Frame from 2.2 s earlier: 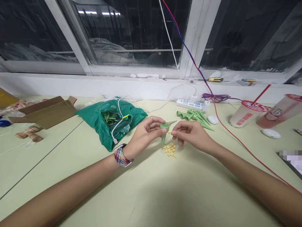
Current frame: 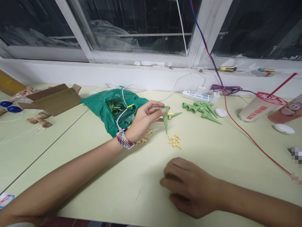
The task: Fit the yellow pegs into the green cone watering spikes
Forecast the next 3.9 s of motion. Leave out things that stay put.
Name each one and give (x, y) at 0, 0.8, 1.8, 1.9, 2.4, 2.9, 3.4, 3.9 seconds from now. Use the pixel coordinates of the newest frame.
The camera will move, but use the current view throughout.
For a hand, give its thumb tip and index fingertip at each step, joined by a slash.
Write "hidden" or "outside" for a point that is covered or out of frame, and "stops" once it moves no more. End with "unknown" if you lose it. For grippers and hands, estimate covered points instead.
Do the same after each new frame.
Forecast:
green cone watering spike: (166, 119) (174, 134) (173, 131) (174, 132) (174, 131) (174, 131) (176, 146) (177, 147)
yellow T-shaped valve peg: (170, 115) (181, 130) (180, 133) (180, 134) (181, 134) (182, 135) (183, 139) (184, 139)
small yellow screw peg: hidden (187, 128) (184, 133) (184, 134) (185, 134) (185, 135) (186, 138) (187, 139)
left hand: (168, 111)/(164, 107) (179, 125)/(178, 122) (183, 135)/(178, 125) (184, 136)/(178, 127) (180, 136)/(178, 127) (181, 135)/(178, 128) (186, 138)/(182, 132) (187, 141)/(183, 134)
right hand: (173, 196)/(165, 189) (186, 130)/(188, 130) (183, 136)/(183, 135) (182, 136)/(182, 136) (185, 134)/(184, 136) (183, 139)/(183, 135) (187, 143)/(189, 145) (185, 141)/(191, 146)

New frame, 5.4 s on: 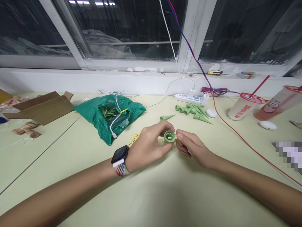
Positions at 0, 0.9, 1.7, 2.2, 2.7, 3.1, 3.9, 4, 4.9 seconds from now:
green cone watering spike: (170, 137) (173, 132) (171, 136) (171, 133) (168, 130) (165, 127) (169, 123) stops
yellow T-shaped valve peg: (176, 137) (178, 134) (177, 138) (176, 136) (173, 131) (166, 122) (172, 124) (171, 124) (170, 126)
left hand: (170, 141)/(175, 135) (180, 141)/(166, 141) (174, 142)/(167, 145) (176, 141)/(171, 144) (176, 133)/(171, 124) (172, 130)/(163, 119) (145, 123)/(148, 121) (138, 127)/(142, 124) (133, 130)/(136, 129)
right hand: (177, 134)/(185, 146) (180, 131)/(186, 143) (175, 133)/(186, 145) (176, 131)/(185, 143) (175, 132)/(180, 140) (174, 134)/(175, 135) (180, 123)/(176, 123) (179, 122)/(175, 123) (175, 122)/(172, 121)

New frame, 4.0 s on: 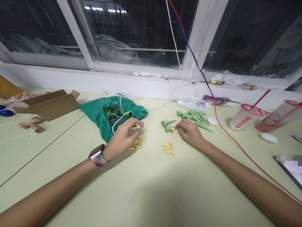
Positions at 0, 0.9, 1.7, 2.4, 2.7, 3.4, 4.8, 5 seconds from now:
green cone watering spike: (203, 126) (203, 126) (203, 126) (198, 125) (195, 124) (137, 131) (133, 143) (133, 144)
left hand: (140, 130)/(144, 127) (135, 133)/(138, 132) (138, 135)/(140, 136) (137, 135)/(141, 136) (137, 135)/(141, 135) (142, 135)/(143, 126) (142, 128)/(145, 135) (141, 129)/(145, 137)
right hand: (180, 128)/(176, 129) (177, 127)/(173, 127) (179, 125)/(177, 127) (199, 127)/(198, 125) (196, 126)/(194, 124) (142, 139)/(144, 136) (142, 143)/(143, 143) (144, 142)/(144, 144)

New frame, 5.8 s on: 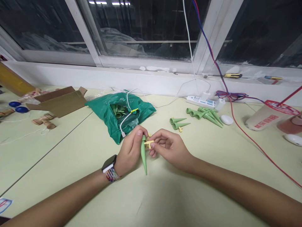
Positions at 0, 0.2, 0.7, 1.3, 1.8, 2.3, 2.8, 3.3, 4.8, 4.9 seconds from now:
green cone watering spike: (143, 152) (143, 154) (144, 157) (161, 138) (161, 151) (166, 159) (164, 158) (165, 160) (168, 166) (170, 168)
yellow T-shaped valve peg: (149, 144) (148, 145) (148, 148) (166, 128) (167, 146) (172, 153) (171, 152) (172, 155) (176, 163) (176, 163)
small yellow screw peg: hidden hidden hidden hidden hidden (185, 153) (186, 152) (178, 158) (180, 163) (179, 163)
left hand: (142, 130)/(148, 139) (141, 133)/(147, 141) (141, 134)/(148, 142) (164, 118)/(164, 118) (165, 143)/(164, 137) (170, 151)/(168, 145) (169, 149)/(167, 143) (171, 152)/(169, 146) (177, 163)/(174, 151) (178, 166)/(175, 153)
right hand: (148, 146)/(150, 143) (148, 147)/(149, 147) (149, 150)/(149, 152) (166, 129)/(167, 128) (185, 153)/(183, 154) (187, 154)/(185, 152) (188, 153)/(186, 152) (184, 160)/(181, 162) (180, 166)/(181, 165) (181, 164)/(182, 171)

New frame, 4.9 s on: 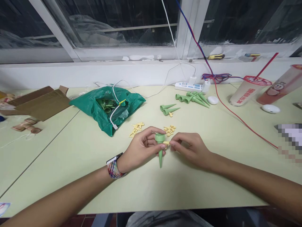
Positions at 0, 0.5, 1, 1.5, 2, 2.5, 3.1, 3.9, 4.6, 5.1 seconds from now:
green cone watering spike: (160, 148) (161, 150) (161, 151) (161, 150) (162, 149) (163, 149) (164, 145) (164, 150) (165, 152) (164, 151)
yellow T-shaped valve peg: (166, 144) (168, 145) (169, 146) (168, 145) (168, 143) (169, 143) (170, 141) (171, 143) (172, 148) (172, 151)
small yellow screw peg: (169, 143) (172, 146) (173, 146) (172, 144) (171, 143) (173, 142) (172, 139) (174, 143) (175, 148) (175, 151)
left hand: (167, 145)/(165, 135) (168, 147)/(166, 137) (168, 147)/(166, 137) (168, 146)/(166, 136) (169, 145)/(167, 134) (170, 146)/(167, 134) (170, 146)/(167, 133) (173, 145)/(170, 135) (176, 150)/(173, 138) (174, 155)/(172, 141)
right hand: (171, 143)/(172, 149) (171, 150)/(172, 149) (174, 149)/(173, 148) (174, 148)/(173, 146) (173, 144)/(174, 148) (174, 144)/(174, 147) (172, 138)/(181, 149) (174, 147)/(178, 151) (174, 151)/(183, 156) (173, 156)/(182, 157)

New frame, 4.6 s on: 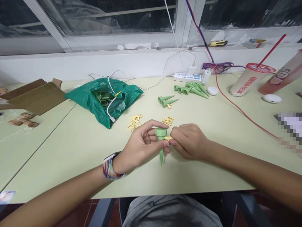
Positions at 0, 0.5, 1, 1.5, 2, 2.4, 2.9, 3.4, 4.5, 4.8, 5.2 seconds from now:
green cone watering spike: (161, 143) (160, 141) (160, 139) (161, 131) (161, 139) (160, 136) (160, 127) (164, 119) (174, 107) stops
yellow T-shaped valve peg: (168, 138) (168, 142) (169, 139) (169, 131) (167, 134) (167, 131) (156, 119) (163, 112) (169, 104) stops
small yellow screw peg: (171, 138) (171, 142) (171, 138) (171, 129) (170, 133) (171, 130) hidden hidden hidden hidden hidden
green cone watering spike: hidden hidden hidden hidden hidden hidden hidden hidden (195, 91) (194, 97) (189, 98)
left hand: (171, 140)/(169, 129) (170, 145)/(169, 131) (170, 143)/(163, 126) (165, 135)/(162, 122) (168, 139)/(159, 137) (165, 136)/(161, 131) (162, 131)/(147, 122) (159, 127)/(153, 120) (150, 126)/(152, 124) (143, 118)/(141, 114) (146, 120)/(146, 115)
right hand: (170, 141)/(179, 146) (169, 146)/(178, 147) (170, 142)/(177, 148) (172, 132)/(177, 140) (170, 137)/(175, 142) (168, 132)/(175, 140) (173, 129)/(170, 129) (176, 120)/(172, 117) (195, 99)/(190, 94) (198, 98)/(195, 95) (191, 100)/(190, 99)

